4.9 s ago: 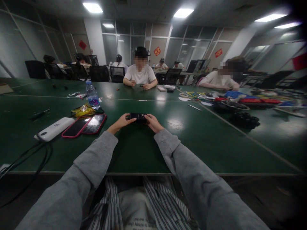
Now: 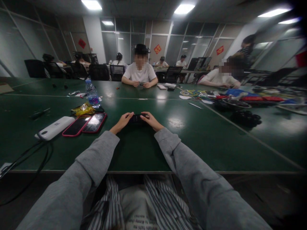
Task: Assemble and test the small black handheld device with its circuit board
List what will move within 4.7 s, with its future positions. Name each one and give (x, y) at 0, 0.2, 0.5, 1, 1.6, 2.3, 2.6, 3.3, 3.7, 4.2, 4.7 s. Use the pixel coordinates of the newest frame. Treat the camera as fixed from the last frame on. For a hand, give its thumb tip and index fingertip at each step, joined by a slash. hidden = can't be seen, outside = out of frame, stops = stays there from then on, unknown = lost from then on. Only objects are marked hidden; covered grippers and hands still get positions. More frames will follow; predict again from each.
black device casing: (137, 119) (138, 119) (137, 119) (137, 119) (139, 116) (137, 118) (138, 117) (138, 117) (138, 116) (141, 113) (149, 110)
right hand: (142, 116)/(141, 113) (142, 116)/(142, 114) (142, 116)/(142, 113) (141, 116)/(142, 114) (144, 114)/(145, 114) (141, 116)/(142, 115) (138, 124)/(140, 114) (139, 123)/(140, 114) (139, 123)/(140, 114) (143, 118)/(145, 110) (150, 110)/(150, 111)

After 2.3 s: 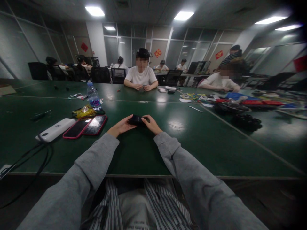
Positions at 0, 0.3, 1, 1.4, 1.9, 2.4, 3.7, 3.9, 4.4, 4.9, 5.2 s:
black device casing: (137, 120) (138, 120) (138, 120) (138, 119) (141, 115) (149, 112) (138, 119) stops
right hand: (142, 118)/(143, 117) (139, 126)/(140, 116) (140, 126)/(141, 117) (139, 125)/(141, 117) (143, 121)/(145, 113) (150, 112)/(151, 113) (143, 117)/(143, 116) stops

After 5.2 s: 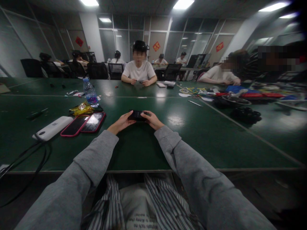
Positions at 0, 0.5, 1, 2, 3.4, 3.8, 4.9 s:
left hand: (132, 112)/(134, 113) (132, 112)/(134, 113) (132, 112)/(134, 114) (132, 111)/(133, 114) (131, 112)/(131, 118) (135, 120)/(132, 114) (134, 123)/(132, 114)
right hand: (142, 114)/(143, 112) (142, 114)/(144, 112) (143, 113)/(145, 112) (139, 121)/(140, 112) (139, 121)/(140, 111) (140, 121)/(141, 112) (141, 118)/(143, 111)

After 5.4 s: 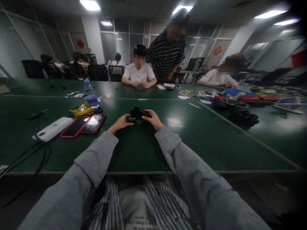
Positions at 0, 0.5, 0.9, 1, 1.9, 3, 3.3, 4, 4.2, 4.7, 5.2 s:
black device casing: (140, 113) (139, 116) (138, 117) (137, 118) (137, 119) (137, 118) (136, 119) (136, 119) (137, 118) (137, 118) (140, 114)
left hand: (133, 125)/(132, 116) (133, 125)/(132, 116) (135, 125)/(133, 117) (135, 121)/(133, 116) (135, 118)/(134, 115) (132, 116)/(134, 116) (132, 115)/(134, 116) (132, 114)/(134, 116) (131, 112)/(134, 117) stops
right hand: (142, 117)/(145, 111) (141, 121)/(142, 113) (140, 123)/(142, 115) (140, 124)/(142, 115) (140, 119)/(141, 115) (141, 116)/(142, 114) (140, 117)/(141, 115) (138, 124)/(139, 115) (138, 124)/(139, 115) (138, 123)/(139, 115) (141, 119)/(142, 112)

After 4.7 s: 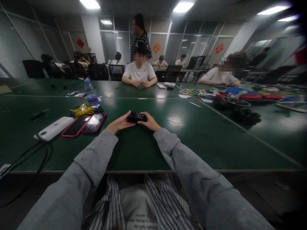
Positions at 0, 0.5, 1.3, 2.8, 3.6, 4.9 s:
black device casing: (137, 117) (140, 114) (148, 109) (138, 116) stops
right hand: (139, 123)/(140, 115) (142, 118)/(143, 111) (149, 109)/(149, 109) (142, 114)/(143, 113) (140, 115)/(140, 115) (139, 122)/(140, 114)

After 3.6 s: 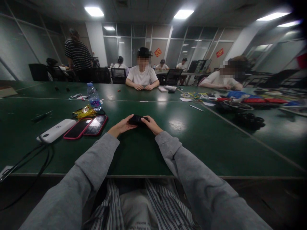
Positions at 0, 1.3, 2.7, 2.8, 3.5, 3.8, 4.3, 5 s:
black device casing: (138, 120) (138, 120) (140, 113) stops
left hand: (133, 116)/(136, 118) (133, 115)/(135, 118) (135, 109)/(138, 113) (135, 109)/(137, 113) (134, 111)/(137, 113) (133, 109)/(138, 112) (136, 112)/(137, 112) (136, 112)/(138, 112)
right hand: (142, 119)/(142, 118) (140, 125)/(141, 117) (143, 118)/(144, 111) stops

